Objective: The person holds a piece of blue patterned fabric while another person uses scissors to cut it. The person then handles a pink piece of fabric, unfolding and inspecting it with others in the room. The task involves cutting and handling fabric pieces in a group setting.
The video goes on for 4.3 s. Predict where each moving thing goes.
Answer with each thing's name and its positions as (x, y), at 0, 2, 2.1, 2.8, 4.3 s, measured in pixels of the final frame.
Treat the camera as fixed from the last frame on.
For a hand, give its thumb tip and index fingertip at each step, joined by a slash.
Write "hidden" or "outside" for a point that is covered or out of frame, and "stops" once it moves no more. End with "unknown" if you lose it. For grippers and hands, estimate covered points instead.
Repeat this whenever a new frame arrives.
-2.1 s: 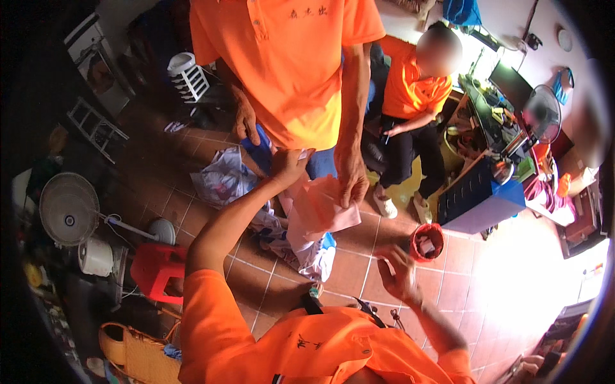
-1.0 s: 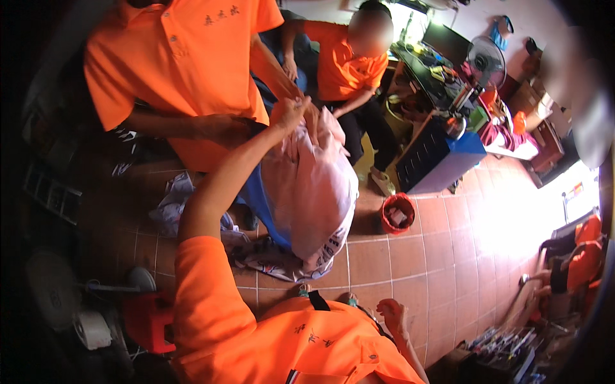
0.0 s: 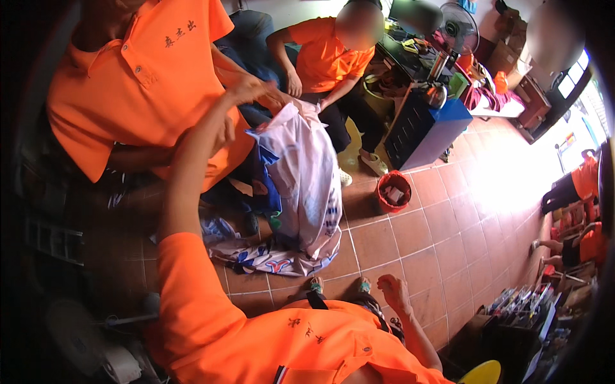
pink printed fabric banner with blue end: (303, 182) (303, 182) (303, 182) (304, 230) (296, 266)
left hand: (280, 84)/(268, 97) (298, 343)/(302, 344) (298, 343)/(301, 345) (310, 319)/(302, 313) (322, 314)/(326, 309)
right hand: (383, 284)/(382, 284) (375, 315)/(372, 314) (374, 315)/(371, 314) (427, 254)/(429, 233) (394, 349)/(381, 345)

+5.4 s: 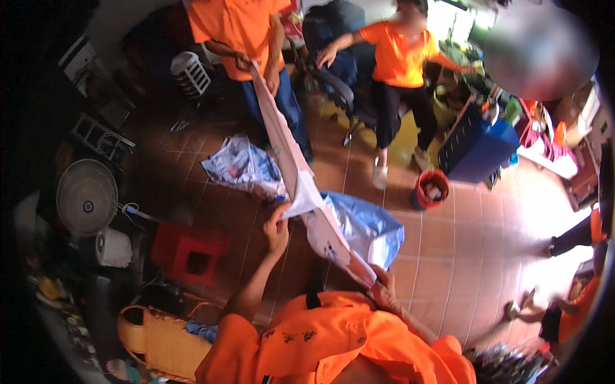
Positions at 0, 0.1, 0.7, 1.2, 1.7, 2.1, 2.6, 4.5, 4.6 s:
pink printed fabric banner with blue end: (309, 202) (312, 192) (317, 188) (322, 182) (318, 193) (307, 180) (305, 184) (370, 186) (366, 188)
left hand: (285, 213)/(288, 205) (292, 207)/(290, 198) (295, 208)/(294, 199) (351, 236)/(353, 237) (310, 198)/(312, 198) (308, 201)/(307, 200) (323, 236)/(324, 237) (371, 196)/(373, 175) (369, 197)/(373, 177)
right hand: (367, 277)/(361, 266) (369, 266)/(365, 256) (374, 270)/(368, 258) (356, 263)/(352, 254) (335, 270)/(337, 265) (340, 251)/(342, 240) (342, 256)/(342, 249) (391, 302)/(387, 299) (374, 312)/(381, 303)

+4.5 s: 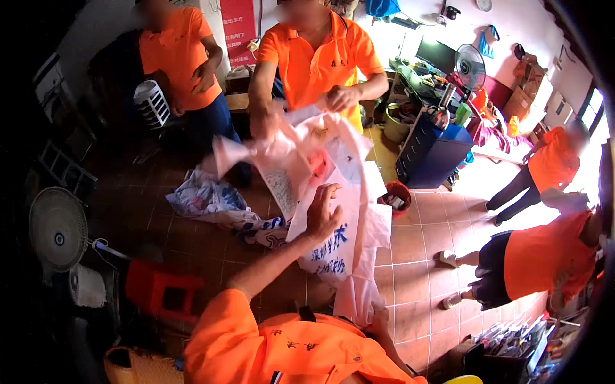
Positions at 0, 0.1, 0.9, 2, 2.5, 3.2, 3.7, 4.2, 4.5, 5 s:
pink printed fabric banner with blue end: (332, 202) (328, 205) (328, 248) (332, 269) (337, 257) (354, 249) (342, 260) (341, 274) (343, 276) (353, 283)
left hand: (338, 206)/(338, 187) (336, 207)/(337, 189) (289, 262)/(290, 257) (327, 221)/(323, 194) (309, 190)/(309, 186) (339, 188)/(330, 194) (290, 185)/(284, 195) (258, 190)/(253, 192) (249, 197)/(248, 196) (270, 200)/(269, 200)
right hand: (375, 302)/(370, 301) (361, 315)/(365, 306) (360, 316)/(353, 312) (376, 318)/(368, 316) (380, 316)/(371, 315) (395, 300)/(385, 301) (395, 303)/(383, 303) (401, 307)/(391, 305) (407, 309)/(395, 307) (414, 312)/(403, 311)

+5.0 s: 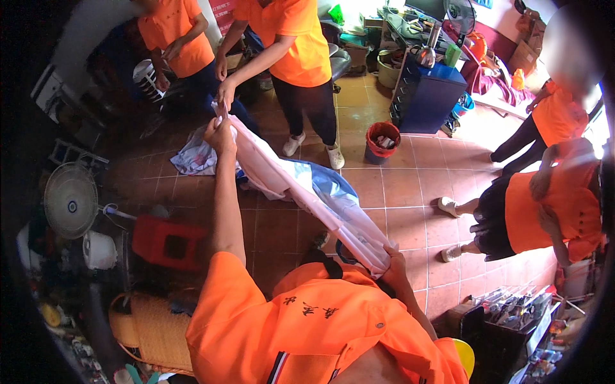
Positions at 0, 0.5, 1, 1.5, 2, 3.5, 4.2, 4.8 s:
pink printed fabric banner with blue end: (306, 197) (309, 196) (307, 198) (321, 197) (338, 199) (286, 193) (302, 202) (300, 195)
left hand: (226, 120)/(227, 121) (232, 117)/(231, 120) (235, 121)/(231, 128) (250, 118)/(248, 122) (235, 121)/(234, 123) (209, 163)/(205, 174) (222, 163)/(225, 153) (240, 176)/(232, 175)
right hand: (385, 244)/(375, 243) (386, 245)/(374, 244) (388, 246)/(376, 244) (398, 248)/(386, 246) (428, 245)/(425, 241) (380, 241)/(377, 236) (410, 210)/(404, 205) (409, 179)/(405, 170)

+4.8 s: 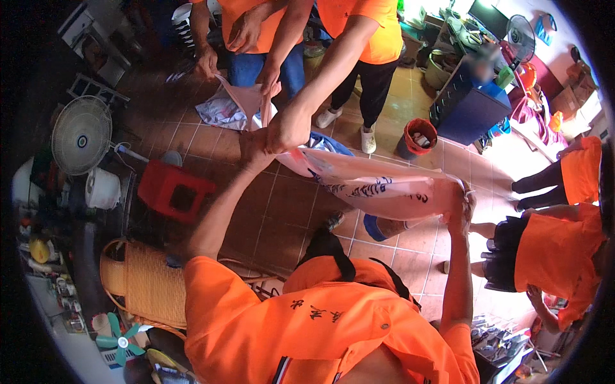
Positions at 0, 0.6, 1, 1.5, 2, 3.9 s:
pink printed fabric banner with blue end: (346, 178) (334, 173) (368, 154) (312, 123) (334, 148) (303, 205)
left hand: (282, 141)/(274, 139) (247, 119)/(253, 122) (279, 179)/(279, 183) (284, 212)/(285, 217) (307, 191)/(300, 201) (276, 229)/(272, 239)
right hand: (455, 190)/(452, 179) (446, 177)/(445, 166) (435, 64)/(433, 72) (317, 17)/(319, 18) (410, 66)/(415, 68) (327, 236)/(325, 231)

